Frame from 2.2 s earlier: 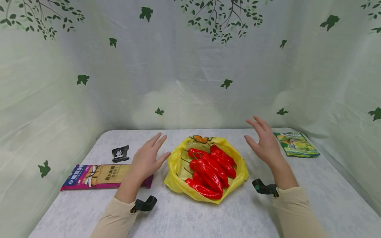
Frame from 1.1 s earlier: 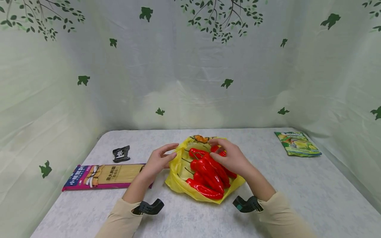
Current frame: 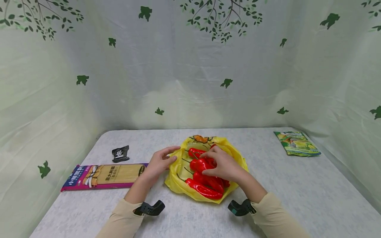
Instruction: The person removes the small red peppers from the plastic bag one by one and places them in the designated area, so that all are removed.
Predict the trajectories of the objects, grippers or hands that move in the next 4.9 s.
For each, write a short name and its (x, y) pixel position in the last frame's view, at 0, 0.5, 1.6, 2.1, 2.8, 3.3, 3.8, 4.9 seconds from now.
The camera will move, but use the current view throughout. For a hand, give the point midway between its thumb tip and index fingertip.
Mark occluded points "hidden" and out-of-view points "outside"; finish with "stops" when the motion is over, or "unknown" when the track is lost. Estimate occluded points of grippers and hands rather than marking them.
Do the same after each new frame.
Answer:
red pepper: (208, 174) (205, 168) (220, 145) (231, 138) (248, 133) (250, 139) (252, 145) (253, 152)
right hand: (195, 166) (195, 163) (211, 136) (223, 134) (240, 128) (243, 134) (244, 140) (245, 146)

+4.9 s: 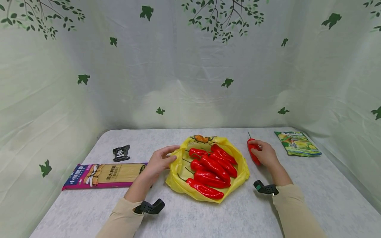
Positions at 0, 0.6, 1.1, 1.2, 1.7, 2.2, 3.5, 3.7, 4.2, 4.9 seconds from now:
red pepper: (215, 169) (215, 169) (215, 169) (215, 169) (215, 169) (215, 169) (212, 166) (212, 166) (212, 165) (219, 153)
right hand: (245, 146) (244, 136) (237, 130) (234, 131) (214, 140) (204, 157) (201, 164) (201, 163) (201, 160) (209, 148)

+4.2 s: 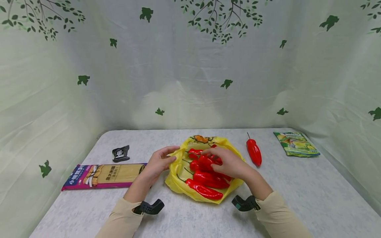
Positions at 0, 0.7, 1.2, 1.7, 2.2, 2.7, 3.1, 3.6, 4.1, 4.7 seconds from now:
red pepper: (211, 165) (218, 153) (226, 145) (239, 136) (247, 134) (258, 136) (263, 140) (265, 148) (264, 151) (262, 151)
right hand: (200, 161) (209, 149) (218, 137) (233, 127) (243, 127) (253, 127) (257, 132) (259, 140) (257, 144) (255, 143)

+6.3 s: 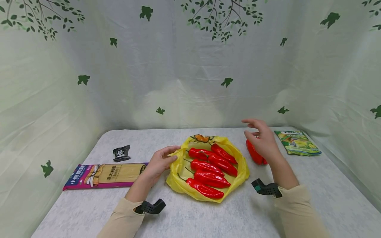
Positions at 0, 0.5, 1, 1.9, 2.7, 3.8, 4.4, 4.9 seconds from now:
red pepper: (224, 165) (224, 165) (224, 165) (224, 165) (222, 165) (220, 159) (220, 152) (225, 145)
right hand: (238, 126) (223, 134) (215, 143) (209, 156) (209, 161) (208, 155) (209, 146) (216, 139)

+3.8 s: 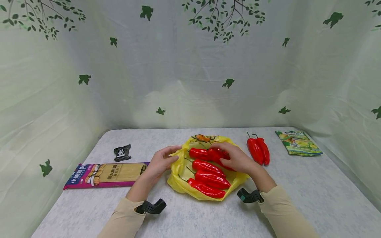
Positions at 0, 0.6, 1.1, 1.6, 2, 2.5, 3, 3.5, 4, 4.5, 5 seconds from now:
red pepper: (221, 159) (221, 152) (226, 146) (240, 137) (251, 133) (263, 135) (269, 140) (272, 145) (273, 149) stops
right hand: (208, 155) (210, 146) (217, 139) (232, 132) (244, 126) (257, 126) (263, 132) (267, 137) (267, 143) (266, 143) (268, 138)

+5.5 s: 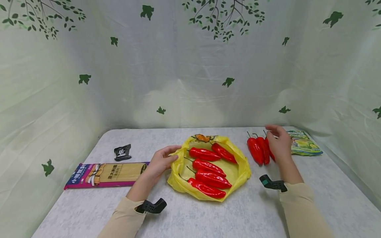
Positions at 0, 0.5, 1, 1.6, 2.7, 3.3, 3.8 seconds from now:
right hand: (263, 128) (250, 125) (234, 129) (215, 145) (201, 171) (199, 177) (200, 177)

